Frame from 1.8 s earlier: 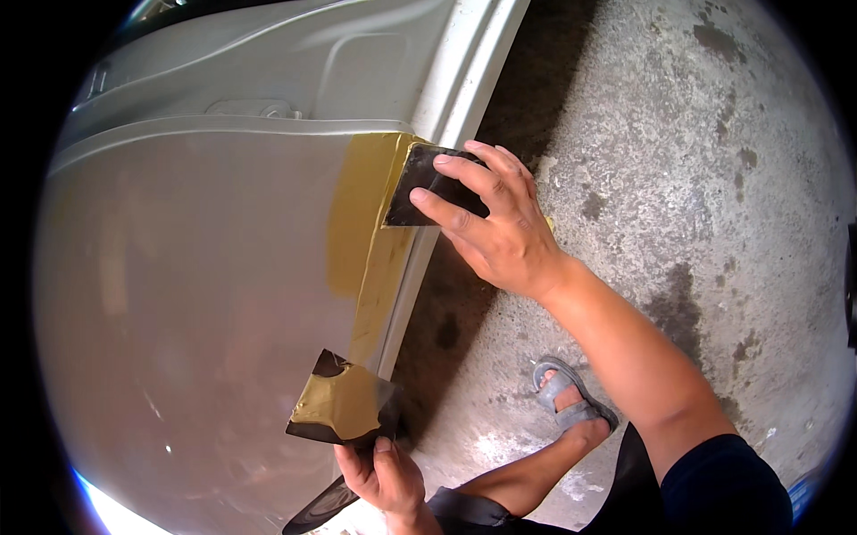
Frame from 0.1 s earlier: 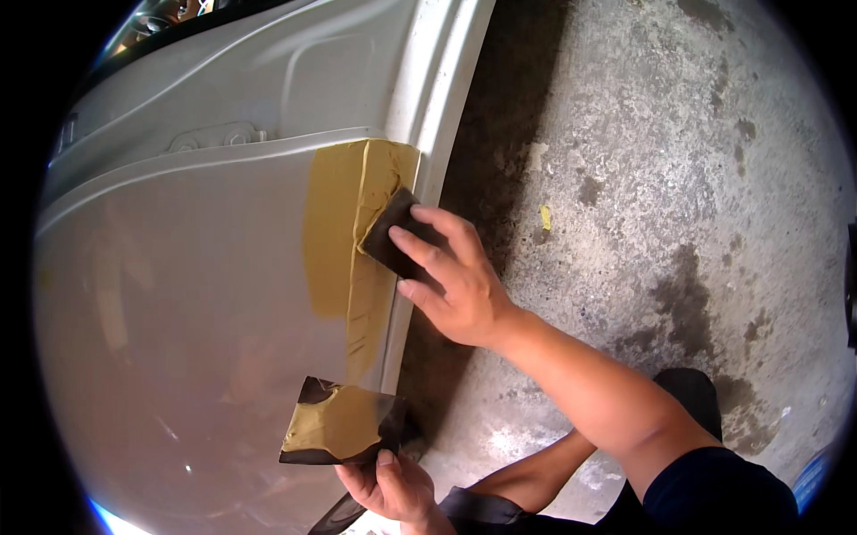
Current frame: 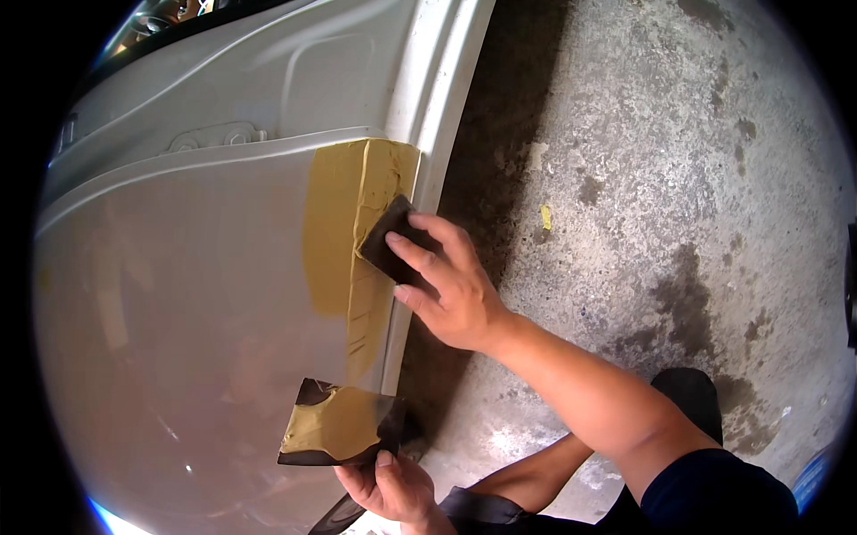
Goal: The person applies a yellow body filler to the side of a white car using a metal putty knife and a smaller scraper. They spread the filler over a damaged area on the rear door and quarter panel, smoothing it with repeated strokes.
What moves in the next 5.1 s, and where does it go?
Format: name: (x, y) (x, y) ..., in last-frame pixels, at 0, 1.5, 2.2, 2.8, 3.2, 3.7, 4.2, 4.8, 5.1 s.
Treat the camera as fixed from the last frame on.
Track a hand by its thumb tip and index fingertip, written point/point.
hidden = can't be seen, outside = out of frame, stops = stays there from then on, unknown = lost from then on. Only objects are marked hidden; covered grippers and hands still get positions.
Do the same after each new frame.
metal putty knife loaded with yellow filler: (340, 424) (324, 473) (358, 450) (321, 486) (380, 508) (377, 526) (431, 519) (346, 449) (305, 467)
dark metal spreading scraper: (399, 243) (405, 314) (412, 465) (480, 480) (488, 489) (433, 526) outside (453, 423) (453, 364)
left hand: (383, 459)/(338, 435) (362, 498)/(312, 485) (384, 489)/(347, 447) (383, 534)/(323, 493) outside/(372, 517) outside/(375, 528) (401, 524)/(401, 494) (364, 484)/(341, 465) (318, 497)/(296, 475)
right hand: (405, 289)/(393, 241) (403, 348)/(406, 296) (453, 496)/(408, 465) (498, 488)/(483, 452) (514, 502)/(484, 456) outside/(420, 482) outside (485, 456)/(457, 437) (453, 350)/(428, 329)

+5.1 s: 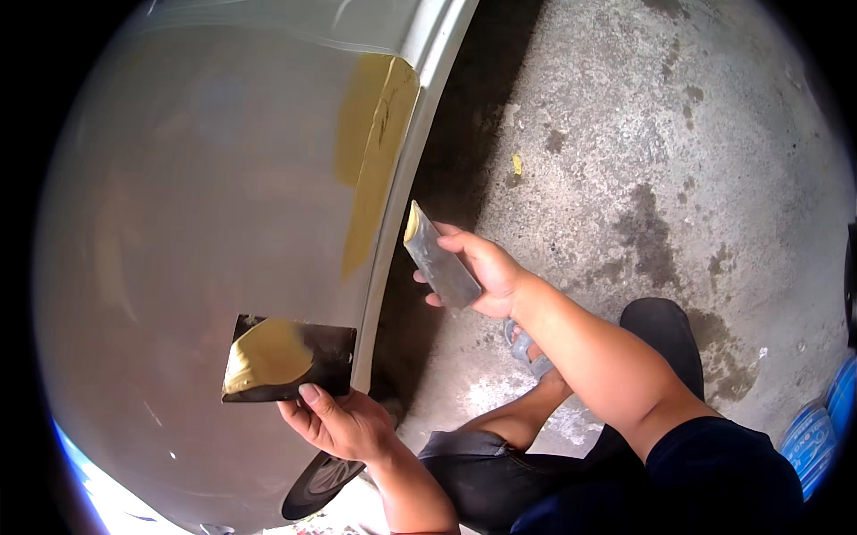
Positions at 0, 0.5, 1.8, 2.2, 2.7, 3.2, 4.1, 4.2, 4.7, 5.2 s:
metal putty knife loaded with yellow filler: (289, 358) (263, 383) (276, 363) (276, 360) (285, 350) (326, 288) (348, 341) (397, 336) (398, 370) (444, 261)
dark metal spreading scraper: (441, 258) (367, 272) (422, 193) (429, 170) (428, 134) (391, 282) (461, 331) (459, 321) (368, 395) (528, 379)
left hand: (300, 394)/(278, 373) (280, 415)/(252, 392) (292, 397)/(259, 375) (295, 395)/(260, 373) (303, 386)/(269, 358) (353, 336)/(330, 301) (398, 397)/(344, 358) (428, 383)/(409, 347) (381, 377)/(373, 329) (420, 281)/(429, 219)
right hand: (442, 238)/(417, 230) (353, 261)/(350, 247) (425, 153)/(400, 175) (432, 124)/(404, 147) (436, 91)/(406, 112) (460, 326)/(407, 288) (477, 332)/(464, 279) (484, 324)/(463, 269) (473, 416)/(392, 448) (546, 376)/(544, 315)

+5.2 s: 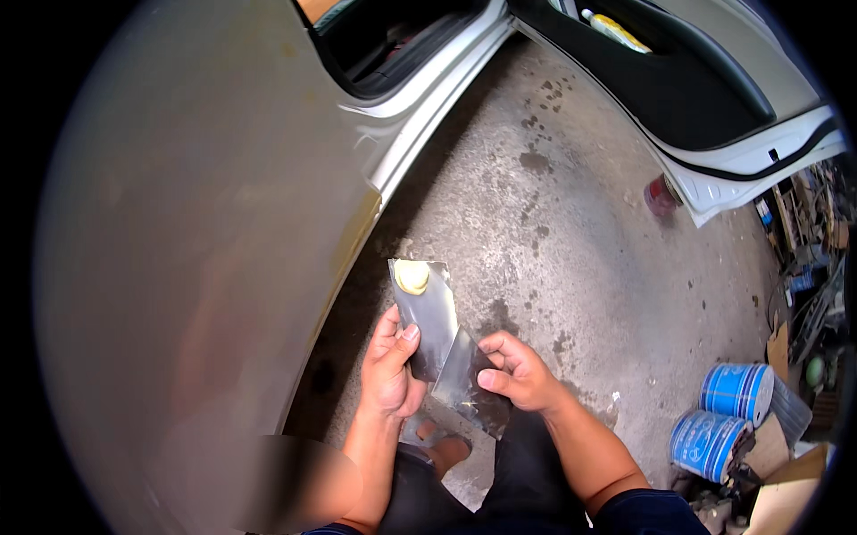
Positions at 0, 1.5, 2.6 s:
metal putty knife loaded with yellow filler: (426, 318) (405, 370) (306, 441)
dark metal spreading scraper: (473, 383) (448, 399) (372, 218)
left hand: (415, 328)/(414, 297) (403, 381)/(392, 358) (312, 449)/(282, 431)
right hand: (485, 374)/(474, 348) (443, 385)/(434, 378) (369, 239)/(384, 209)

